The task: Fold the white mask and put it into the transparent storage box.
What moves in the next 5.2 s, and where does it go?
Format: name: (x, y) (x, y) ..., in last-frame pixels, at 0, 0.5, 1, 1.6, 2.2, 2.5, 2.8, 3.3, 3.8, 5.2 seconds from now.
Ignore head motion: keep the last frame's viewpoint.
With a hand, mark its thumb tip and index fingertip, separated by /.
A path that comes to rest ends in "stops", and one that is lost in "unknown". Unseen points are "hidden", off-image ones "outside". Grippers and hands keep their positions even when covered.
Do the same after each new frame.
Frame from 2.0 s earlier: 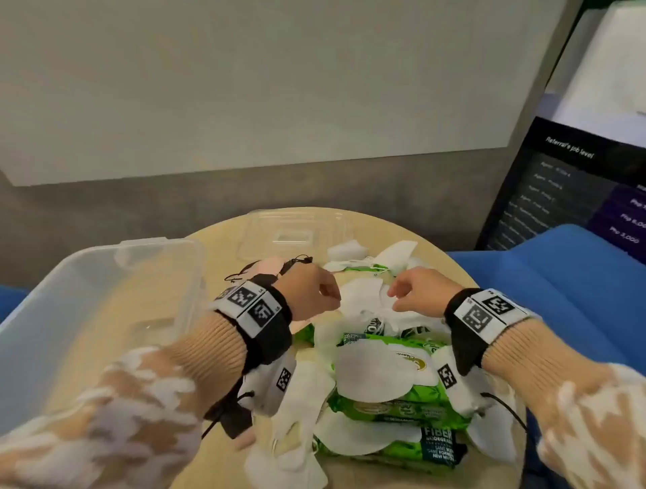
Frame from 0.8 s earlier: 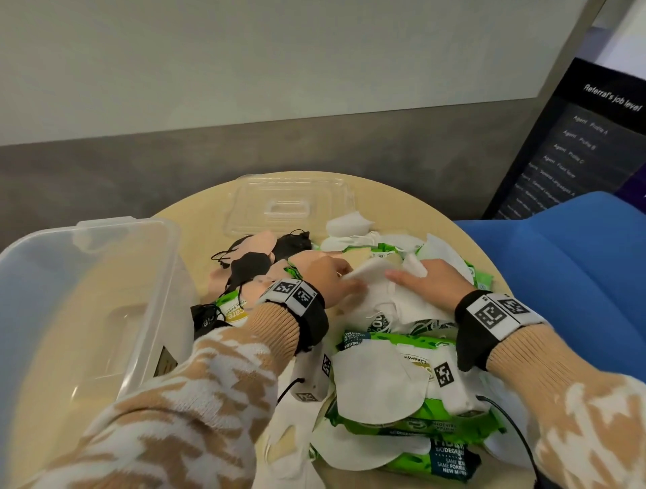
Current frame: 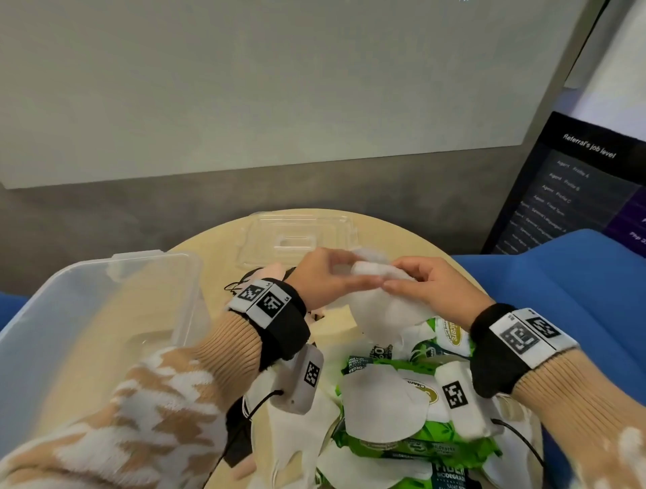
stack of white masks: (382, 300) (362, 312) (368, 313) (361, 317) (371, 313) (374, 324) (358, 334) (315, 305) (314, 302) (362, 288)
white face mask: (384, 403) (384, 403) (384, 403) (384, 403) (384, 403) (384, 403) (384, 403) (383, 364) (388, 314) hidden
left hand: (379, 275)/(371, 268) (366, 276)/(358, 286) (370, 272)/(376, 283) (377, 289)/(369, 292) (372, 304)/(376, 284) (385, 307)/(387, 289) (366, 319)/(373, 301) (309, 282)/(321, 281) (308, 284)/(320, 278) (358, 285)/(351, 279)
right hand: (381, 283)/(377, 281) (389, 338)/(359, 275) (392, 315)/(373, 279) (387, 307)/(384, 283) (385, 313)/(376, 261) (395, 319)/(378, 266) (374, 336)/(382, 269) (389, 375)/(376, 364) (379, 344)/(399, 290) (394, 273)/(387, 262)

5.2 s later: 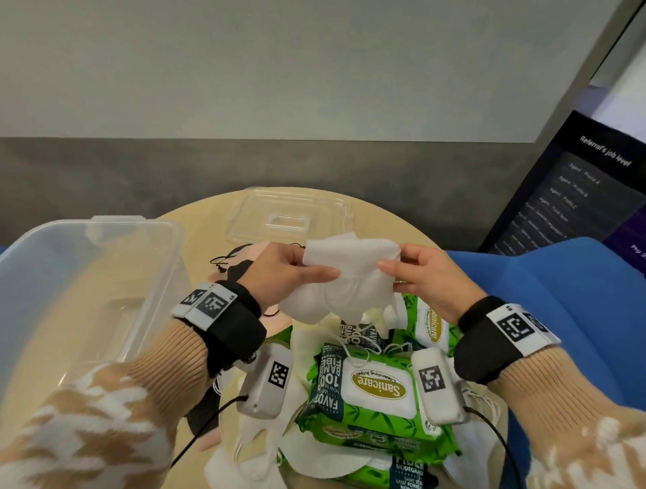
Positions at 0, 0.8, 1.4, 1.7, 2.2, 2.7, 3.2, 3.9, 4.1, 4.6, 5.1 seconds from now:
stack of white masks: (341, 277) (362, 289) (362, 281) (359, 271) (357, 262) (351, 244) (355, 267) (333, 232) (347, 247) (365, 258) (363, 256)
white face mask: hidden (362, 372) (356, 404) stops
left hand: (337, 274)/(333, 266) (362, 271)/(350, 272) (367, 268)/(358, 263) (360, 258)/(353, 240) (348, 242)/(355, 218) (387, 283)/(364, 237) (353, 254)/(351, 261) (356, 221)/(346, 211) (384, 239)/(366, 225) (393, 236)/(381, 236) (358, 232)/(361, 220)
right hand: (377, 265)/(372, 252) (378, 280)/(373, 238) (374, 267)/(386, 211) (375, 268)/(391, 206) (379, 245)/(391, 207) (396, 207)/(390, 171) (352, 288)/(356, 232) (386, 259)/(386, 241) (378, 258)/(387, 227) (369, 261)/(377, 220) (388, 243)/(409, 211)

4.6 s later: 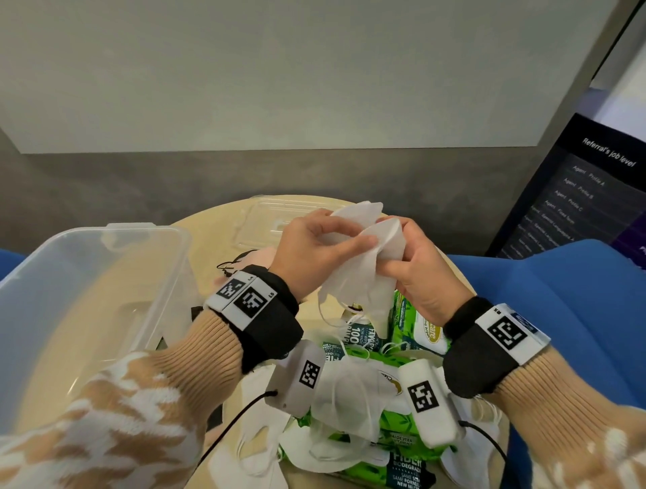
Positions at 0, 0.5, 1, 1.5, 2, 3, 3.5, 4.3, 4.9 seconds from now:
stack of white masks: (356, 257) (355, 256) (347, 256) (361, 267) (361, 270) (366, 268) (354, 277) (304, 244) (298, 219)
white face mask: (352, 396) (352, 396) (352, 396) (352, 396) (352, 396) (352, 396) (352, 396) (348, 374) (381, 249)
left hand: (381, 234)/(370, 235) (350, 232)/(351, 221) (337, 232)/(345, 198) (361, 239)/(358, 208) (359, 237)/(367, 213) (369, 234)/(357, 193) (357, 248)/(355, 212) (285, 249)/(305, 247) (287, 225)/(300, 219)
right hand: (361, 260)/(369, 222) (380, 243)/(399, 212) (408, 228)/(431, 185) (384, 243)/(392, 195) (374, 241)/(393, 194) (391, 241)/(394, 193) (365, 289)/(372, 216) (362, 363)/(342, 344) (395, 254)/(391, 260)

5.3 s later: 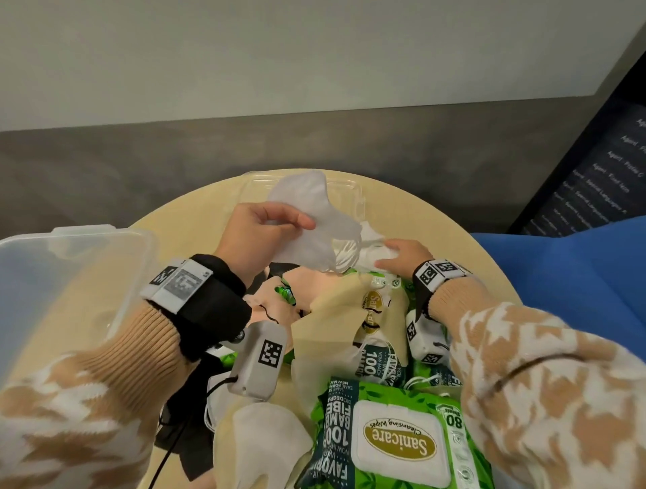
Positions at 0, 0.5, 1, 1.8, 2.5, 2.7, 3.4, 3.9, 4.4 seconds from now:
stack of white masks: (315, 222) (319, 226) (301, 219) (334, 264) (292, 248) (300, 259) (309, 219) (334, 243) (317, 256)
white face mask: (376, 252) (382, 244) (393, 231) (412, 271) (457, 330) (425, 325) (412, 313) (407, 321) (444, 290)
small folded white mask: (368, 235) (372, 247) (369, 212) (367, 246) hidden hidden hidden hidden hidden
beige mask with black ear loops: hidden hidden hidden hidden hidden hidden (375, 331) (375, 352) (410, 321)
left hand: (297, 227)/(312, 225) (304, 231)/(319, 228) (291, 224)/(305, 216) (351, 247)/(337, 245) (283, 230)/(277, 236) (306, 243)/(295, 246) (353, 255)/(330, 208) (357, 234)/(335, 237) (314, 247)/(304, 242)
right hand: (373, 264)/(379, 246) (386, 266)/(384, 260) (409, 214)/(405, 203) (390, 222)/(395, 216) (392, 255)/(419, 267) (368, 283)/(363, 238) (389, 233)/(389, 234) (384, 234)/(392, 238) (439, 213)/(438, 203)

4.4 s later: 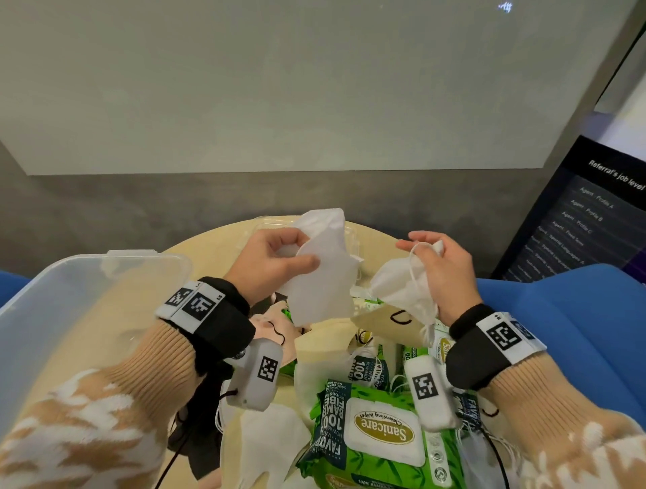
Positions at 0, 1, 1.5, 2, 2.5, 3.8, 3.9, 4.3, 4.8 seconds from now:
stack of white masks: (323, 267) (336, 279) (336, 280) (346, 264) (343, 248) (337, 265) (337, 265) (340, 275) (342, 271)
white face mask: (406, 284) (391, 304) (389, 302) (384, 277) (404, 284) (398, 309) (399, 309) (405, 298) (397, 301)
beige mask with black ear loops: (390, 321) (378, 348) (378, 345) (357, 325) (364, 325) (362, 380) stops
left hand: (322, 260)/(315, 258) (353, 249)/(336, 206) (349, 259)/(327, 247) (379, 286)/(365, 268) (332, 233)/(332, 231) (352, 247)/(344, 234) (354, 250)/(342, 238) (347, 262)/(343, 253) (355, 244)/(338, 246)
right hand: (410, 244)/(408, 236) (363, 263)/(360, 232) (361, 255)/(363, 221) (383, 231)/(384, 221) (389, 227)/(369, 236) (355, 265)/(360, 233) (357, 265)/(360, 233) (370, 240)/(373, 222) (363, 250)/(373, 216)

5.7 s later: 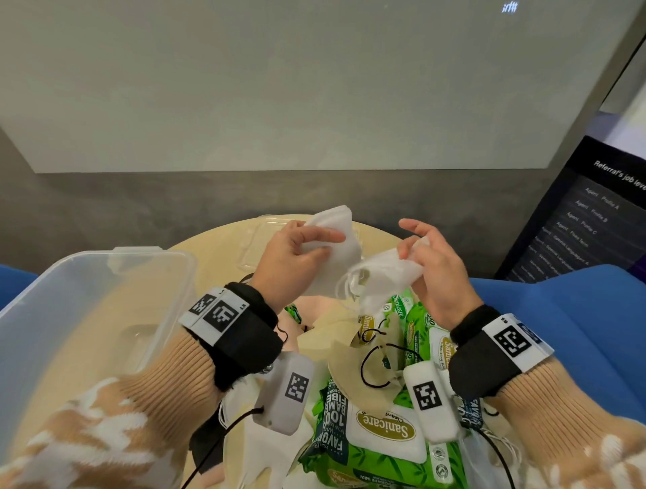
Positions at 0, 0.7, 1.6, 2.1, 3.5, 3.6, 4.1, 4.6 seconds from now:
stack of white masks: (331, 252) (363, 278) (344, 278) (355, 279) (361, 278) (361, 285) (358, 293) (356, 310)
left hand: (327, 245)/(347, 238) (380, 264)/(365, 258) (351, 249)/(352, 260) (359, 249)/(357, 251) (349, 287)/(354, 285) (357, 303)/(365, 297) (353, 299)/(360, 290) (354, 312)/(361, 304)
right hand: (407, 255)/(396, 223) (381, 254)/(388, 210) (374, 254)/(376, 247) (370, 252)/(381, 213) (366, 311)/(365, 243) (363, 320)/(359, 256) (382, 353)/(376, 298) (477, 469)/(466, 418)

